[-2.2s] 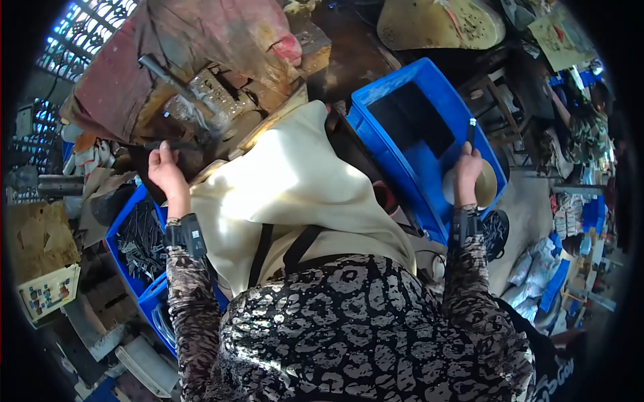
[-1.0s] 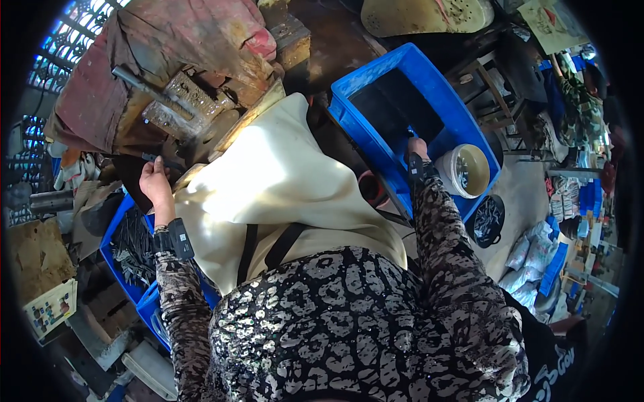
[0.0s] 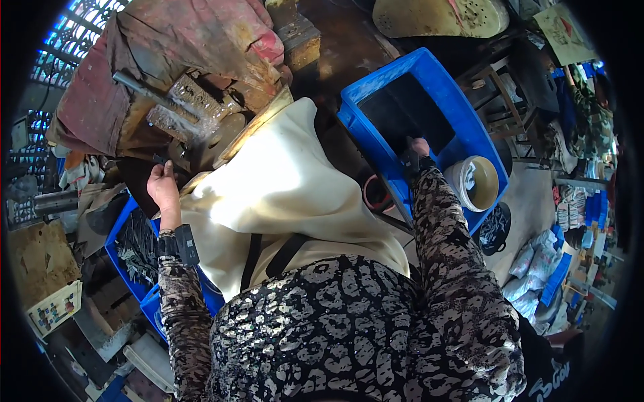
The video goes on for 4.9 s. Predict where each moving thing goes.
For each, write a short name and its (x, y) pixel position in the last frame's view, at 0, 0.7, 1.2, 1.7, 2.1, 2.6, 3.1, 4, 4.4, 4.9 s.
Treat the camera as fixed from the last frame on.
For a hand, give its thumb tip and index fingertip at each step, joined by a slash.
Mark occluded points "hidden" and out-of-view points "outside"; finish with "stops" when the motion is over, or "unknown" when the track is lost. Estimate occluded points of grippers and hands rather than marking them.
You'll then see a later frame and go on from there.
rusty hinged clamp plate with lever handle: (181, 112) (181, 112) (181, 112) (184, 96) (183, 100) (181, 101) (178, 103) (188, 161) (190, 165) (190, 169)
bunch of dark metal blades: hidden hidden (150, 106) (117, 63) (115, 65) (115, 65) (115, 66) (221, 208) (231, 210) (194, 124)
flat dark metal blade blank: (169, 165) (162, 157) (133, 159) (159, 157) (163, 160) (163, 160) (163, 161) (165, 140) stops
left hand: (169, 160)/(171, 171) (170, 159)/(174, 167) (155, 168)/(151, 159) (170, 180)/(168, 172) (172, 181)/(172, 171) unknown
right hand: (404, 140)/(408, 144) (338, 61)/(340, 74) (156, 121)/(157, 116) (117, 74)/(127, 61) (116, 76)/(125, 63) (116, 75)/(126, 63) (117, 76)/(125, 64) (232, 203)/(214, 199) (233, 216)/(223, 208) (183, 124)/(184, 129)

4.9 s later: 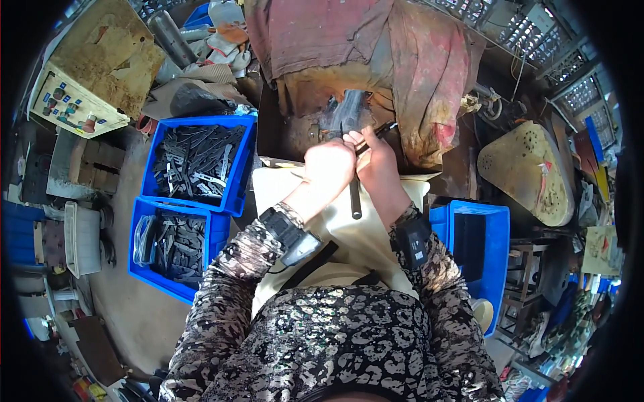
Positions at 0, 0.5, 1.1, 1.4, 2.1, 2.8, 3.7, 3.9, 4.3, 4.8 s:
rusty hinged clamp plate with lever handle: (353, 164) (353, 164) (353, 157) (352, 159) (355, 102) (352, 100) (358, 103) stops
bunch of dark metal blades: (376, 136) (369, 183) (348, 216) (344, 222) (365, 35) (376, 35) (400, 134) stops
flat dark metal blade blank: (327, 115) (332, 116) (343, 132) (341, 133) hidden hidden hidden hidden hidden hidden
left hand: (347, 154)/(341, 152) (307, 129)/(323, 113) (322, 136)/(337, 131) (317, 137)/(333, 132) (294, 142)/(295, 141) (294, 144)/(299, 139) (229, 155)/(229, 152) (229, 159)/(228, 155) (205, 167)/(202, 164) (194, 191)/(188, 182)
right hand: (370, 127)/(363, 130) (364, 194)/(362, 189) (349, 224)/(349, 212) (358, 228)/(348, 211) (358, 42)/(365, 40) (364, 40)/(372, 38) (396, 143)/(401, 144) stops

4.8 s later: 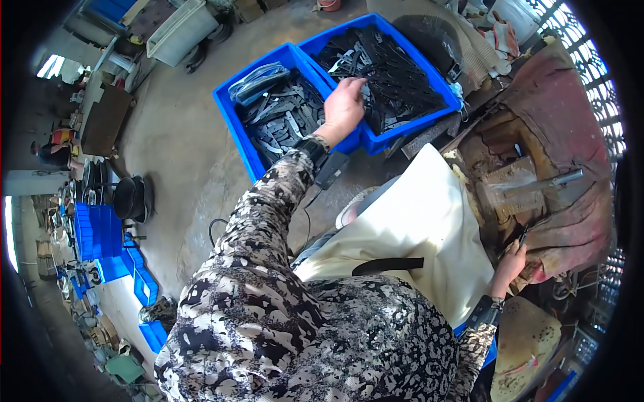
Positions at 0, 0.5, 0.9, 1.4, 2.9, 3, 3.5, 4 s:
bunch of dark metal blades: (522, 238) (522, 238) (518, 236) (516, 240) (578, 158) stops
left hand: (359, 97)/(362, 85) (286, 108)/(284, 103) (284, 106)/(281, 107) (307, 100)/(309, 98) (480, 173)/(486, 174) stops
right hand: (517, 240)/(516, 243) (517, 239)/(518, 243) (513, 239)/(512, 244) (509, 243)/(507, 241) (573, 160)/(573, 167) stops

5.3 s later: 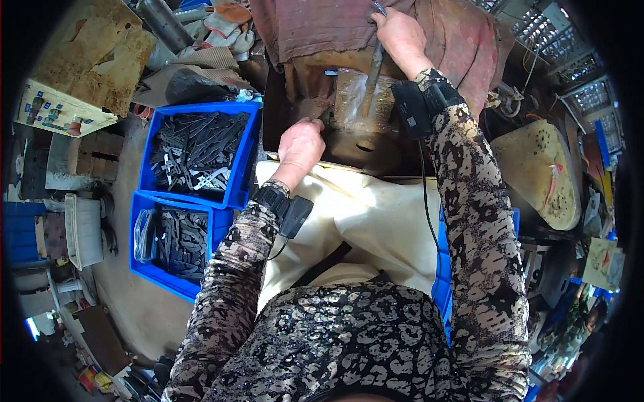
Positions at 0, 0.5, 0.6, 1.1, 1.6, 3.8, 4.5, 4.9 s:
rusty hinged clamp plate with lever handle: (369, 92) (369, 92) (369, 92) (369, 92) (369, 92) (374, 141) (374, 164) (374, 164)
bunch of dark metal blades: (379, 8) (379, 8) (379, 8) (379, 8) (379, 8) (379, 184) (385, 202) (399, 135)
flat dark metal blade blank: (321, 115) (320, 116) (320, 116) (321, 115) (321, 117) (330, 88) (365, 108) (388, 123)
left hand: (314, 136)/(320, 132) (314, 135)/(319, 132) (314, 135)/(320, 131) (314, 135)/(320, 132) (313, 138)/(320, 132) (321, 116)/(330, 101) (318, 124)/(317, 124) (365, 142)/(361, 138)

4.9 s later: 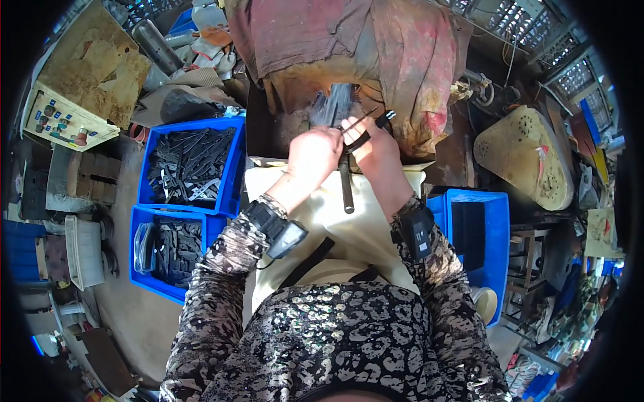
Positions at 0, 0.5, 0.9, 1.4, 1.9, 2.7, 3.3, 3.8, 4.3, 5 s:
rusty hinged clamp plate with lever handle: (344, 161) (344, 161) (344, 149) (342, 150) (342, 146) (337, 107) (345, 98) stops
bunch of dark metal blades: (370, 132) (378, 134) (357, 212) (348, 219) (351, 214) (369, 129) (376, 81) (392, 134) stops
flat dark metal blade blank: (357, 121) (302, 107) (332, 120) (335, 128) hidden hidden hidden hidden hidden hidden
left hand: (337, 139)/(334, 137) (295, 131)/(302, 109) (308, 127)/(320, 119) (312, 134)/(329, 127) (301, 130)/(314, 123) (217, 168)/(219, 158) (215, 160)/(216, 155) (215, 161)/(213, 157) (211, 176)/(211, 168) (201, 176)/(200, 170)
right hand: (367, 120)/(361, 117) (370, 144)/(363, 139) (350, 218)/(348, 202) (353, 221)/(344, 205) (356, 211)/(349, 196) (340, 44)/(347, 37) (366, 85)/(375, 79) (387, 135)/(392, 130) stops

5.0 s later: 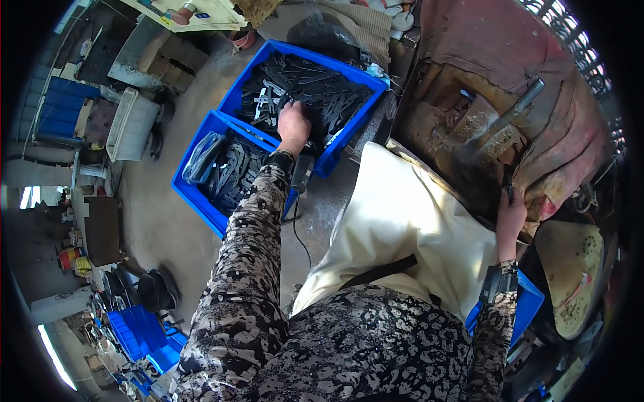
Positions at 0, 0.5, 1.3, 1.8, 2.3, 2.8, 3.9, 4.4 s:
bunch of dark metal blades: (509, 192) (511, 195) (510, 192) (510, 191) (512, 188) (510, 184) (550, 92) (548, 87)
left hand: (302, 116)/(303, 109) (316, 121)/(319, 103) (267, 121)/(269, 116) (256, 128)/(258, 124) (247, 155)/(247, 151) (257, 170)/(251, 169) (428, 140)/(450, 131) (429, 139)/(442, 137)
right hand: (505, 190)/(509, 186) (506, 191)/(509, 190) (505, 189)/(508, 190) (505, 188)/(507, 190) (505, 186)/(507, 187) (505, 185)/(507, 187) (542, 92)/(547, 96) (538, 87)/(543, 88)

